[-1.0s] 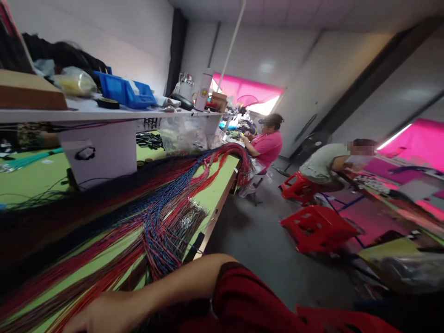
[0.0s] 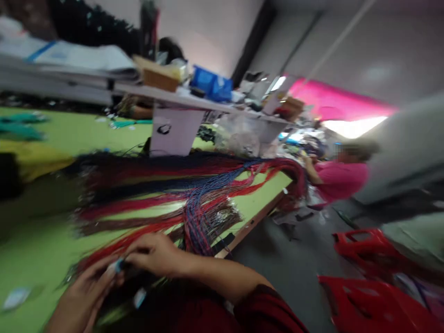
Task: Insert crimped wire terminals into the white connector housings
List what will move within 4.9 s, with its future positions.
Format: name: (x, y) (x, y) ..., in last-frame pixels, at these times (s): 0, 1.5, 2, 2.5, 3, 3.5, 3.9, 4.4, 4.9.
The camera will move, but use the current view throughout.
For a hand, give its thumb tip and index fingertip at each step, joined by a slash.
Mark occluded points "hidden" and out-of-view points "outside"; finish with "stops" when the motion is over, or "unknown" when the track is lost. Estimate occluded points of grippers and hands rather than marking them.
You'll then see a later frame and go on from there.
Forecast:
white and blue connector housing: (117, 266) (107, 256) (107, 256) (107, 257) (108, 257) (109, 257) (109, 259) (109, 257) (108, 253)
left hand: (122, 266)/(119, 256) (107, 254)/(107, 251) (107, 253)/(109, 248) (109, 253)/(109, 249) (108, 254)/(109, 250) (109, 254)/(110, 251) (113, 256)/(112, 252) (112, 255)/(111, 251) (110, 250)/(111, 248)
right hand: (126, 258)/(124, 258) (128, 249)/(127, 258) (127, 250)/(127, 259) (127, 251)/(126, 259) (127, 251)/(127, 259) (124, 253)/(124, 260) (123, 253)/(125, 261) (118, 253)/(121, 258) (139, 218)/(139, 223)

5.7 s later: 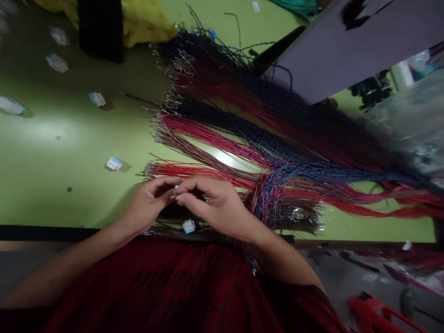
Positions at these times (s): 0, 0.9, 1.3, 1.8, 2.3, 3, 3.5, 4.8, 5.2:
white and blue connector housing: hidden (182, 189) (182, 191) (183, 191) (182, 190) (183, 188) (192, 180) (187, 179) (186, 179)
reddish-brown crimped wire: (175, 193) (191, 191) (190, 191) (190, 191) (189, 192) hidden hidden hidden hidden
blue and black twisted wire pair: hidden hidden hidden hidden hidden hidden hidden (229, 139) (250, 136)
left hand: (185, 192)/(181, 183) (185, 190)/(183, 183) (186, 192)/(186, 186) (186, 191)/(186, 186) (184, 189)/(185, 184) (184, 187)/(185, 181) (196, 179)/(193, 173) (192, 177)/(188, 173) (191, 177)/(189, 173)
right hand: (185, 190)/(181, 193) (196, 191)/(194, 197) (196, 192)/(193, 198) (195, 192)/(193, 198) (191, 190)/(192, 197) (247, 322)/(237, 311) (238, 182)/(228, 187) (233, 142)/(226, 141) (257, 140)/(254, 141)

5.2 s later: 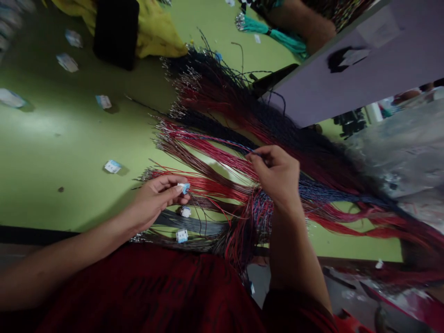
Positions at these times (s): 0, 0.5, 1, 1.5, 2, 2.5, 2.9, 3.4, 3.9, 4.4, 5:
white and blue connector housing: (184, 188) (185, 189) (187, 191) (189, 195) (187, 195) (187, 195) (187, 197) (188, 199) (187, 202) (188, 203) hidden
blue and black twisted wire pair: (247, 152) (175, 194) (219, 187) (216, 190) (205, 193) (194, 193) (193, 192) (204, 186) (199, 193) (198, 198) (196, 196)
left hand: (189, 187)/(186, 182) (190, 193)/(185, 186) (190, 192)/(191, 182) (192, 194)/(193, 188) (193, 195)/(192, 187) (193, 196)/(190, 190) (195, 198)/(190, 192) (194, 199)/(193, 193) (198, 197)/(189, 198) (195, 200)/(192, 200) (186, 196)/(191, 195)
right hand: (253, 156)/(250, 157) (176, 194)/(174, 197) (206, 195)/(207, 194) (203, 194)/(202, 199) (201, 197)/(200, 203) (196, 195)/(193, 201) (198, 196)/(193, 199) (200, 192)/(197, 188) (205, 194)/(201, 197) (202, 198)/(204, 207) (202, 196)/(199, 200)

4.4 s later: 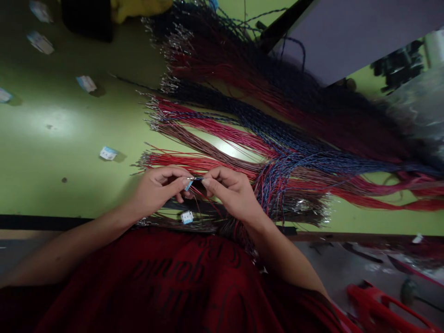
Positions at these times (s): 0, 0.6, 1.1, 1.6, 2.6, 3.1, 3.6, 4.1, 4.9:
left hand: (194, 180)/(192, 181) (186, 177)/(192, 176) (188, 179)/(192, 181) (191, 174)/(189, 171) (192, 176)/(188, 174) (193, 176)/(189, 174) stops
right hand: (202, 178)/(206, 187) (204, 176)/(201, 181) (195, 181)/(197, 182) (204, 178)/(205, 186) (196, 178)/(200, 183) (197, 177)/(197, 181) (204, 180)/(204, 188) (205, 184)/(202, 195) (200, 185)/(199, 195)

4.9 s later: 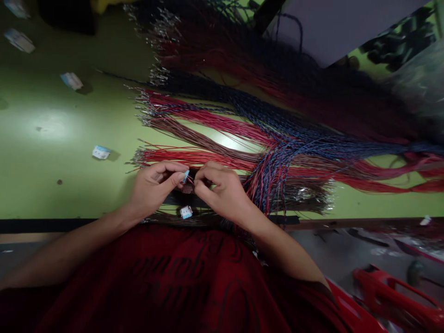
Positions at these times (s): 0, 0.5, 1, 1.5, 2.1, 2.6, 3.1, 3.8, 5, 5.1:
white and blue connector housing: (185, 176) (186, 178) (185, 176) (202, 188) hidden hidden hidden hidden hidden hidden
white and blue connector housing: (101, 153) (101, 153) (101, 153) (101, 153) (101, 153) (101, 153) (91, 157) (161, 215) (171, 223) (171, 222)
white and blue connector housing: (71, 80) (71, 80) (71, 80) (71, 80) (71, 80) (94, 104) (68, 165) (146, 224) (153, 227) (152, 225)
white and blue connector housing: (19, 40) (19, 40) (19, 40) (19, 40) hidden hidden hidden (137, 260) (148, 259) (148, 259)
white and blue connector housing: (16, 7) (16, 7) (16, 7) (16, 7) (16, 7) hidden hidden (149, 237) hidden hidden
blue and black twisted wire pair: (192, 179) (190, 177) (191, 176) (214, 193) hidden hidden hidden hidden hidden hidden
black crimped wire: hidden hidden hidden hidden hidden hidden (203, 223) (169, 300) (189, 220) (190, 221)
left hand: (189, 173)/(186, 170) (190, 176)/(187, 174) (190, 173)/(186, 172) (184, 168)/(186, 161) (35, 18)/outside (96, 109)/(96, 94) (89, 152)/(92, 150) (164, 227)/(164, 206) (177, 232)/(166, 212) (175, 231)/(169, 211)
right hand: (197, 178)/(196, 188) (192, 176)/(191, 187) (194, 175)/(192, 183) (222, 192)/(218, 200) (255, 227)/(249, 224) (253, 227)/(254, 231) (206, 226)/(202, 227) (180, 293)/(178, 298) (194, 217)/(192, 220) (195, 217)/(194, 221)

